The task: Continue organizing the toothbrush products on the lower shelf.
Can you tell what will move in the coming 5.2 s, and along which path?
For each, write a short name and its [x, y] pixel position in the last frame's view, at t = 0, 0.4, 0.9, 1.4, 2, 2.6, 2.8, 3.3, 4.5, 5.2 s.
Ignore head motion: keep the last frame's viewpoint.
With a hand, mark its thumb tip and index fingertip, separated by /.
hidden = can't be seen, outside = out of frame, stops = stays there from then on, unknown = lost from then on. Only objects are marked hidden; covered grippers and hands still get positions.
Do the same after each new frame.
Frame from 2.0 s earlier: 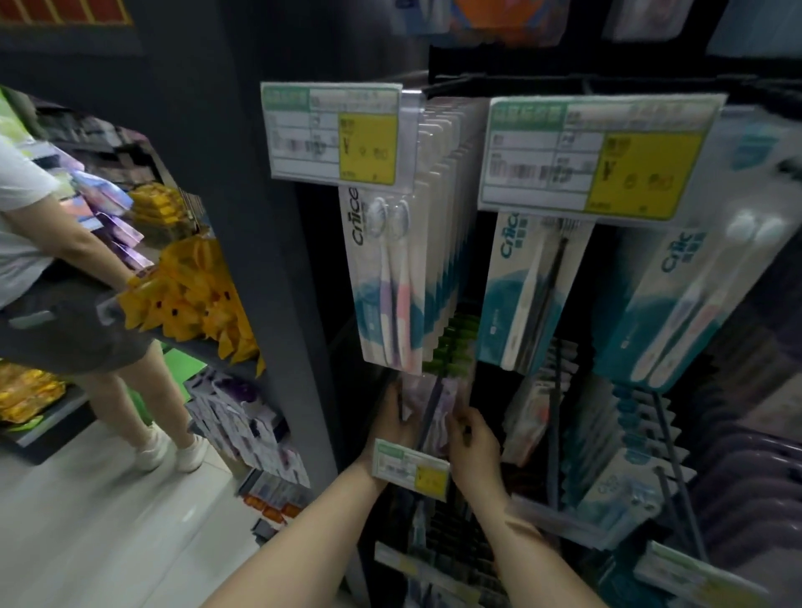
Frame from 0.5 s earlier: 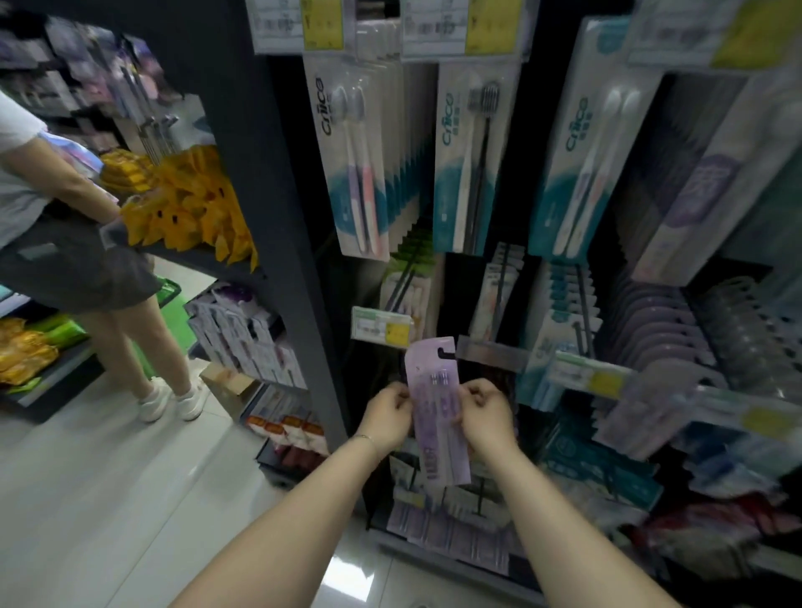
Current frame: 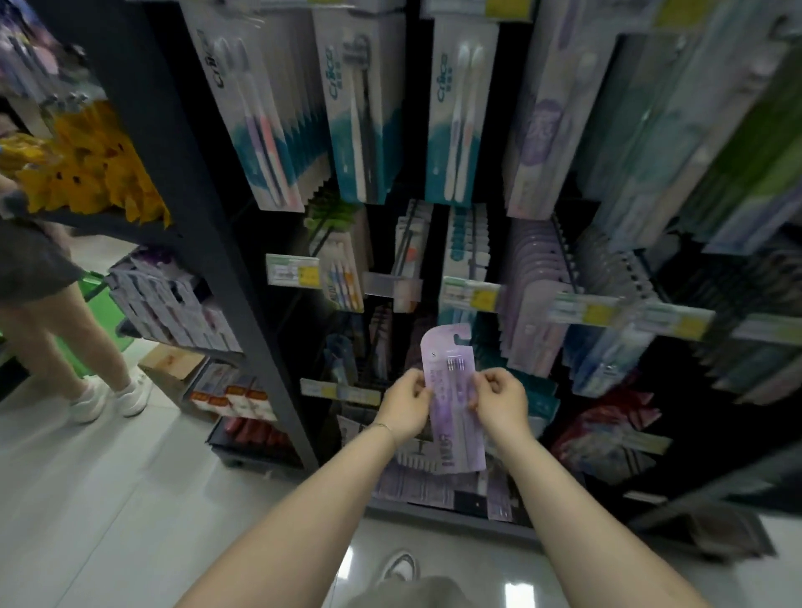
purple toothbrush pack: [454, 401] [517, 384] [552, 354] [540, 352] [535, 338] stops
left hand: [429, 387]/[437, 389] [494, 370]/[500, 361] [537, 346]/[529, 321] [527, 353]/[509, 313] [524, 355]/[499, 344] [444, 226]/[425, 231] [439, 204]/[429, 207] [494, 186]/[484, 177] [483, 163]/[475, 163] [341, 174]/[333, 180]
right hand: [478, 374]/[473, 383] [545, 355]/[540, 364] [581, 331]/[576, 334] [567, 336]/[563, 339] [558, 351]/[570, 354] [530, 250]/[541, 244] [508, 212]/[522, 207] [524, 183]/[532, 177] [497, 156]/[504, 157] [344, 130]/[365, 138]

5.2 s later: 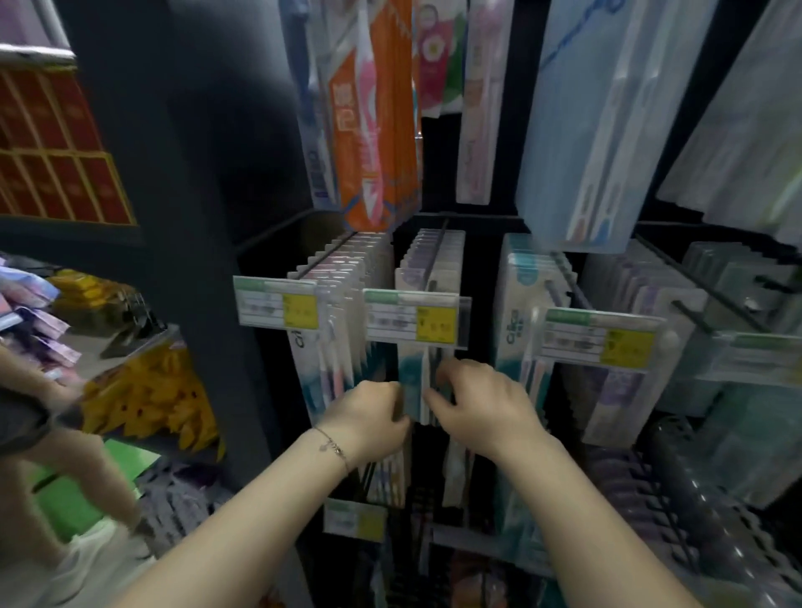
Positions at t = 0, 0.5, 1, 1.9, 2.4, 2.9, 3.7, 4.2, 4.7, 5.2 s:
left hand: [412, 412]/[401, 411] [405, 427]/[397, 426] [484, 439]/[472, 438] [627, 472]/[603, 454] [687, 474]/[661, 458] [752, 484]/[713, 496] outside outside outside outside
right hand: [422, 382]/[440, 384] [389, 385]/[409, 386] [492, 407]/[511, 410] [762, 512]/[764, 496] [793, 498]/[800, 492] outside outside outside outside outside

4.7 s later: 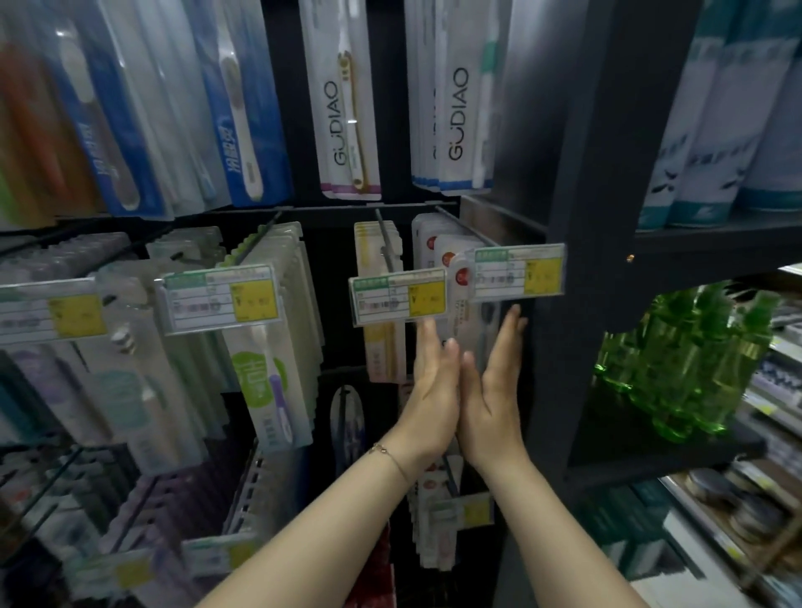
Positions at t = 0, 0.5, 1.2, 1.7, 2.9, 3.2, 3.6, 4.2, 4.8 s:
left hand: [459, 335]/[429, 298] [457, 299]/[446, 270] [415, 404]/[405, 391] [435, 534]/[432, 525] [443, 484]/[413, 453] [429, 517]/[408, 482] [385, 572]/[381, 546] outside/[265, 596] [251, 598]/[251, 536]
right hand: [467, 343]/[518, 302] [456, 310]/[472, 283] [444, 408]/[450, 393] [461, 524]/[461, 510] [435, 518]/[427, 498] [443, 526]/[463, 489] [426, 563]/[430, 551] outside/[313, 575] [264, 596]/[272, 545]

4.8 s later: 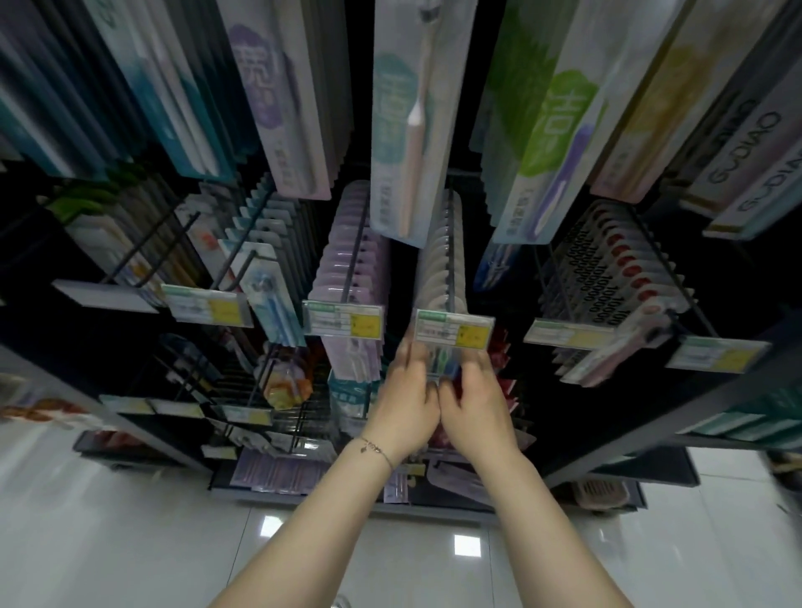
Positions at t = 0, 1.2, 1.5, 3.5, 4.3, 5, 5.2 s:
left hand: [432, 378]/[427, 327] [329, 365]/[316, 298] [305, 362]/[303, 335] [82, 227]/[101, 215] [87, 325]/[103, 308] [95, 292]/[99, 290] [134, 225]/[147, 192]
right hand: [447, 378]/[450, 339] [348, 367]/[353, 333] [361, 382]/[374, 352] [41, 238]/[83, 221] [134, 325]/[154, 299] [106, 297]/[155, 275] [168, 208]/[213, 184]

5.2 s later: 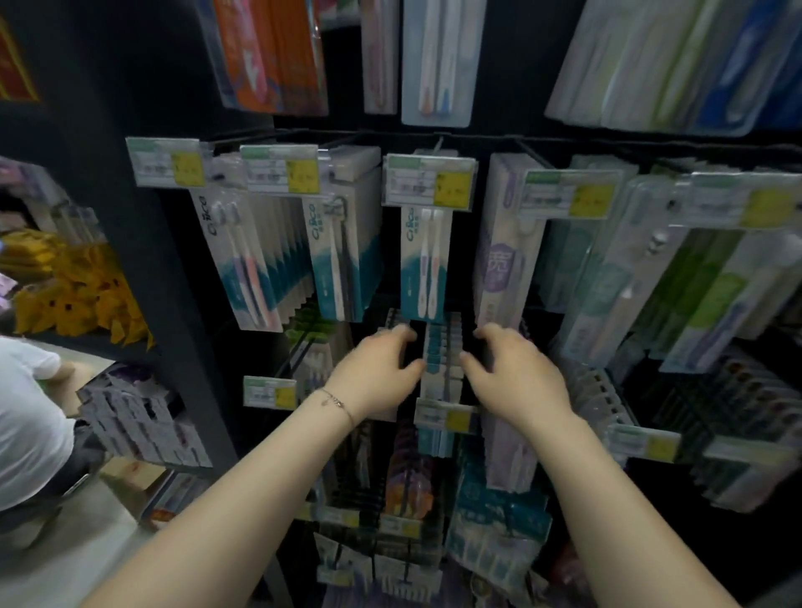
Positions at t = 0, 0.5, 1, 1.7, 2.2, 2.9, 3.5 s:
left hand: [426, 354]/[419, 331] [597, 318]/[586, 248] [597, 321]/[592, 245] [603, 304]/[577, 236] [517, 308]/[509, 299] [327, 298]/[319, 292] [241, 278]/[195, 207]
right hand: [461, 345]/[473, 327] [615, 323]/[664, 283] [616, 314]/[665, 253] [606, 296]/[643, 241] [561, 307]/[561, 294] [359, 297]/[367, 279] [226, 289]/[237, 216]

